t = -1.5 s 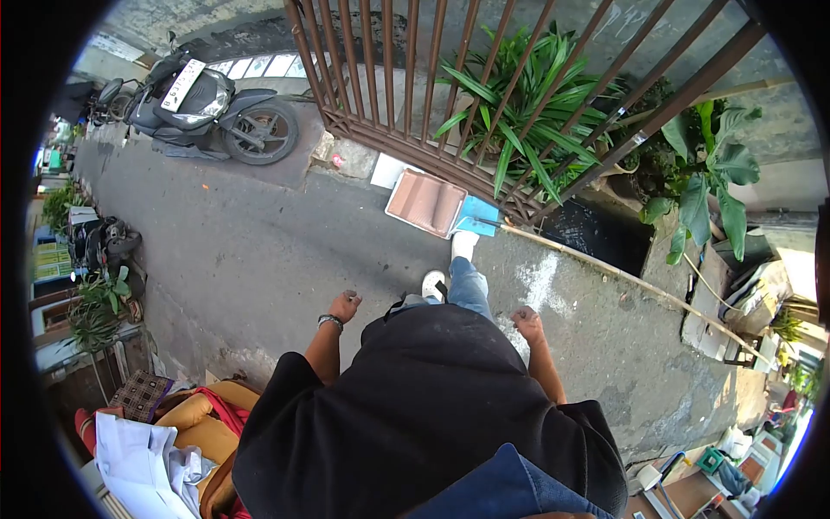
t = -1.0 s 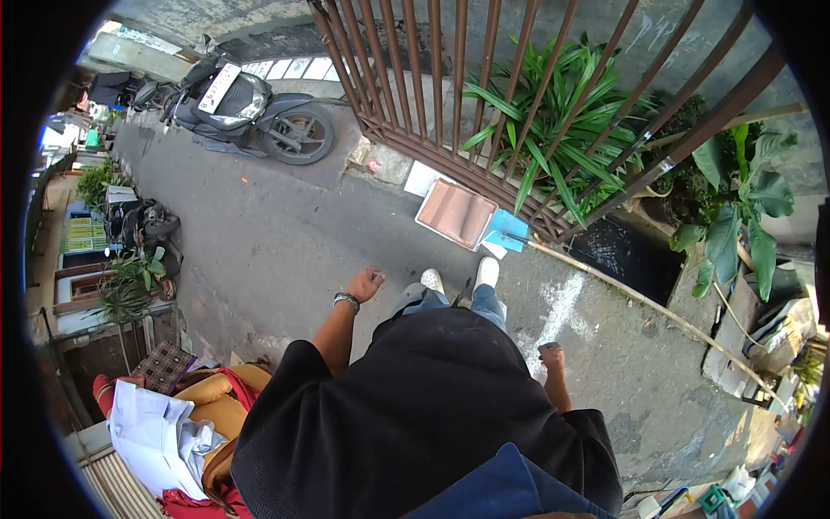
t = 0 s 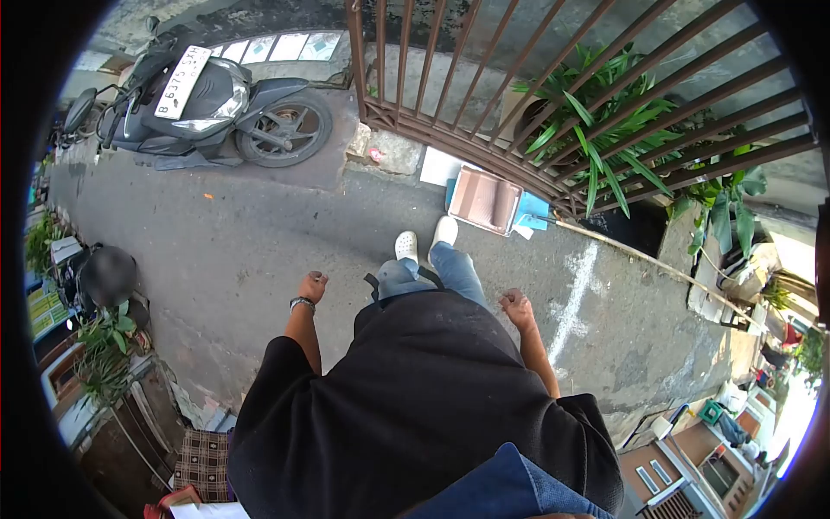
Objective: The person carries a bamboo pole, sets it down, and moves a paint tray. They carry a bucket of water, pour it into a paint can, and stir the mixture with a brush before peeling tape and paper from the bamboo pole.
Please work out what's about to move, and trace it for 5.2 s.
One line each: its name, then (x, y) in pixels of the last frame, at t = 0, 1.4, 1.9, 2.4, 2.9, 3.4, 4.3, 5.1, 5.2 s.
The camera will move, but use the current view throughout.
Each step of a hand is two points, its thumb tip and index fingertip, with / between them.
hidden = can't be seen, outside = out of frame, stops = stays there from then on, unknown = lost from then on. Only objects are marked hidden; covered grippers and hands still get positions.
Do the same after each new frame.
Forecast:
left hand: (326, 277)/(319, 275) (450, 193)/(447, 190) (451, 206)/(448, 206) (454, 207)/(449, 204) (454, 200)/(447, 203) (451, 185)/(451, 190) (449, 162)/(446, 170) (444, 227)/(438, 227) (491, 239)/(484, 236)
right hand: (500, 300)/(504, 297) (481, 281)/(486, 276) (485, 280)/(490, 274) (483, 277)/(488, 270) (485, 281)/(490, 274) (481, 232)/(477, 235) (477, 224)/(475, 227) (455, 400)/(453, 402) (480, 397)/(476, 401)

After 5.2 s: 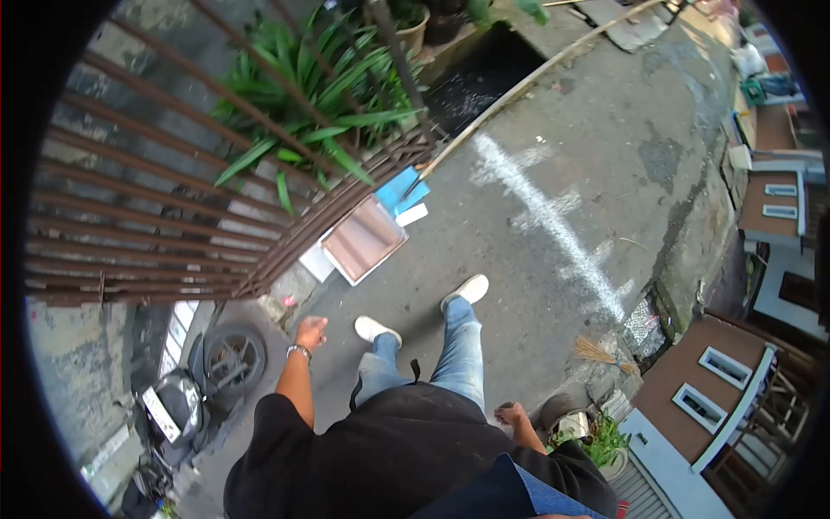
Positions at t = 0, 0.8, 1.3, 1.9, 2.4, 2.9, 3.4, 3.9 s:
small wooden block: hidden (577, 12) (577, 12) (577, 12) (577, 12) (577, 11) (605, 18) (646, 32)
left hand: (326, 321)/(324, 323) (500, 121)/(496, 126) (585, 24)/(582, 26) outside/(613, 8) (620, 15)/(616, 27) (626, 20)/(621, 28) (660, 37)/(658, 44) (686, 133)/(683, 138)
right hand: (497, 406)/(497, 411) (641, 247)/(639, 254) (681, 139)/(680, 144) (667, 24)/(667, 26) (592, 3)/(590, 4) (577, 12)/(577, 10) (635, 5)/(629, 4) (641, 31)/(638, 34)

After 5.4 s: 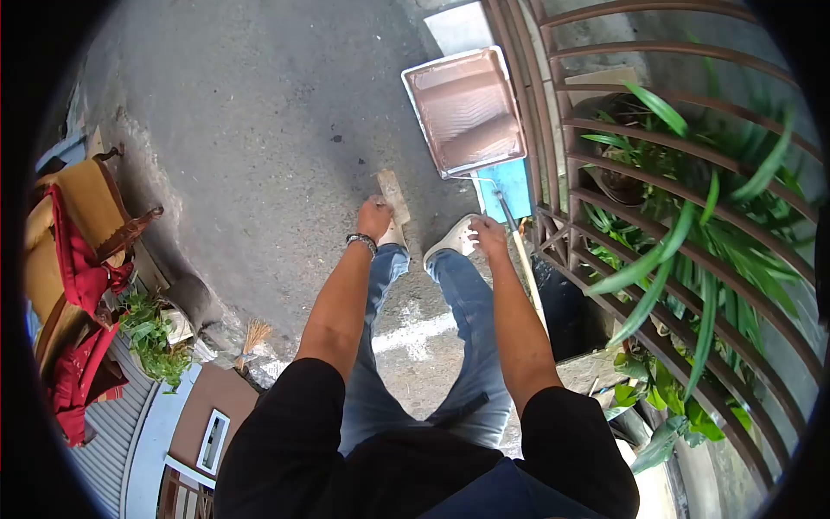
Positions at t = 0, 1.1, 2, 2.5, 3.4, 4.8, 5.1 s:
small wooden block: (393, 197) (419, 139) hidden hidden hidden hidden hidden
left hand: (387, 206)/(385, 203) (423, 144)/(423, 143) (286, 298)/(275, 285) (170, 281)/(176, 252) (382, 457)/(391, 439) (452, 492)/(455, 487) (466, 509)/(468, 505)
right hand: (474, 223)/(473, 220) (456, 174)/(457, 175) (497, 353)/(499, 348) (427, 415)/(430, 410) (234, 437)/(231, 430) (389, 501)/(388, 499) (409, 502)/(408, 500)

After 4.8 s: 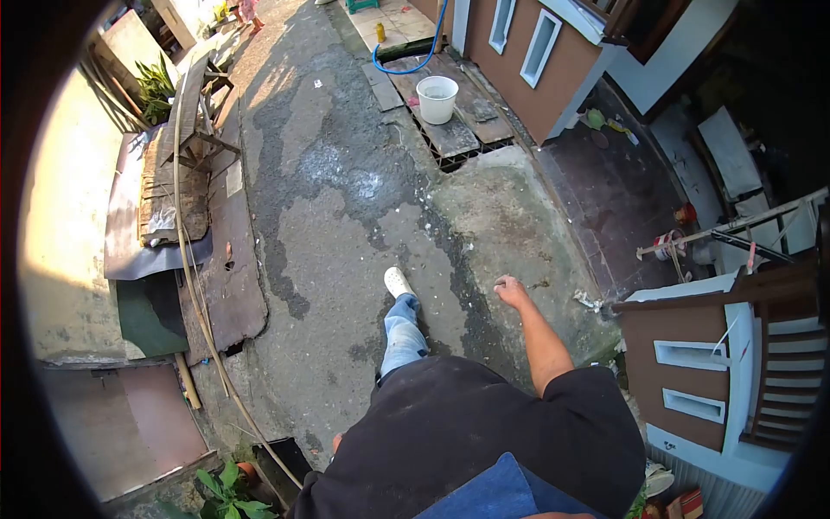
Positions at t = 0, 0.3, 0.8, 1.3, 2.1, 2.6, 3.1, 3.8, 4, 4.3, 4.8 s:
white water bucket: (437, 99) (437, 99) (437, 99) (440, 97) (429, 259) (309, 414) (305, 436) outside outside outside outside
left hand: (349, 425)/(348, 429) (290, 258)/(288, 261) (303, 180)/(297, 189) (300, 117)/(293, 129) (357, 65)/(354, 70) (476, 208)/(476, 207) (601, 459)/(603, 453) outside outside outside outside
right hand: (497, 290)/(498, 284) (451, 190)/(452, 192) (435, 98)/(438, 103) (441, 98)/(443, 103) (402, 262)/(398, 270) (287, 399)/(289, 395) (308, 452)/(314, 450) outside outside outside outside

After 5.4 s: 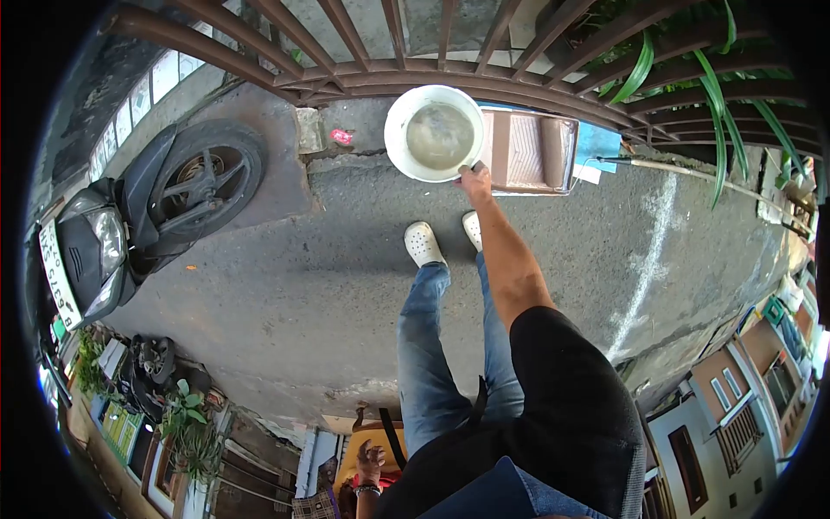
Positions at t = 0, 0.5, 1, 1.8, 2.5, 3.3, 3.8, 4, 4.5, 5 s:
left hand: (375, 447)/(371, 441) (362, 419)/(357, 407) (396, 387)/(387, 366) (737, 337)/(736, 328) (741, 378)/(742, 372) (721, 411)/(722, 407) (698, 420)/(698, 416) (694, 423)/(694, 420) (692, 411)/(693, 407) (698, 402)/(699, 400)
right hand: (461, 168)/(462, 163) (496, 242)/(506, 232) (578, 451)/(573, 451) (629, 432)/(627, 431) (661, 419)/(660, 417) (670, 423)/(670, 422) (672, 439)/(671, 437) (671, 436)/(670, 435) (667, 439)/(665, 438) (671, 429)/(668, 428)

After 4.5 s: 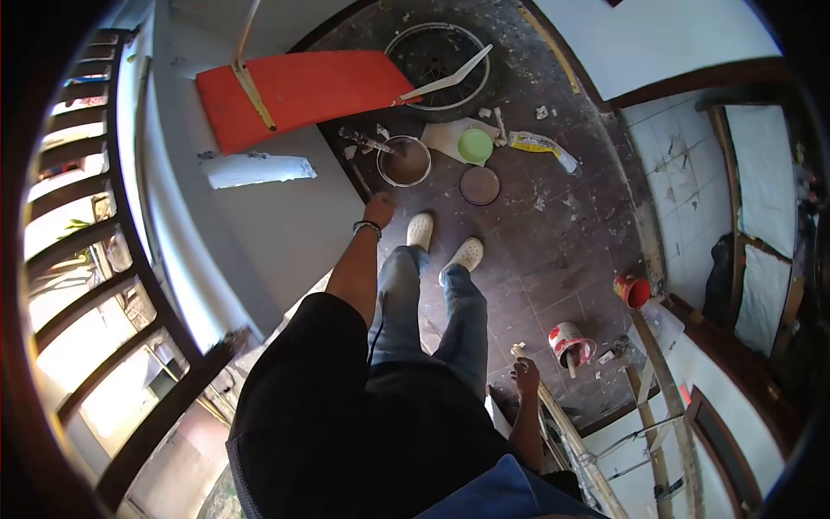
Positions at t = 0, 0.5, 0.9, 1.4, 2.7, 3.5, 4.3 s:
can of brown paint: (403, 161) (403, 161) (403, 161) (407, 163) (407, 340) (357, 441) (338, 468)
paint brush: (377, 144) (384, 141) (424, 159) (423, 174) (438, 349) (352, 453) (318, 474)
left hand: (396, 201)/(387, 196) (368, 131)/(361, 126) (421, 161)/(420, 145) (401, 152)/(397, 152) (384, 373)/(394, 373) (335, 469)/(342, 467) (327, 496)/(328, 493)
right hand: (514, 367)/(516, 360) (496, 305)/(506, 296) (429, 161)/(434, 144) (429, 186)/(429, 174) (448, 387)/(443, 378) (337, 477)/(337, 471) (305, 492)/(304, 487)

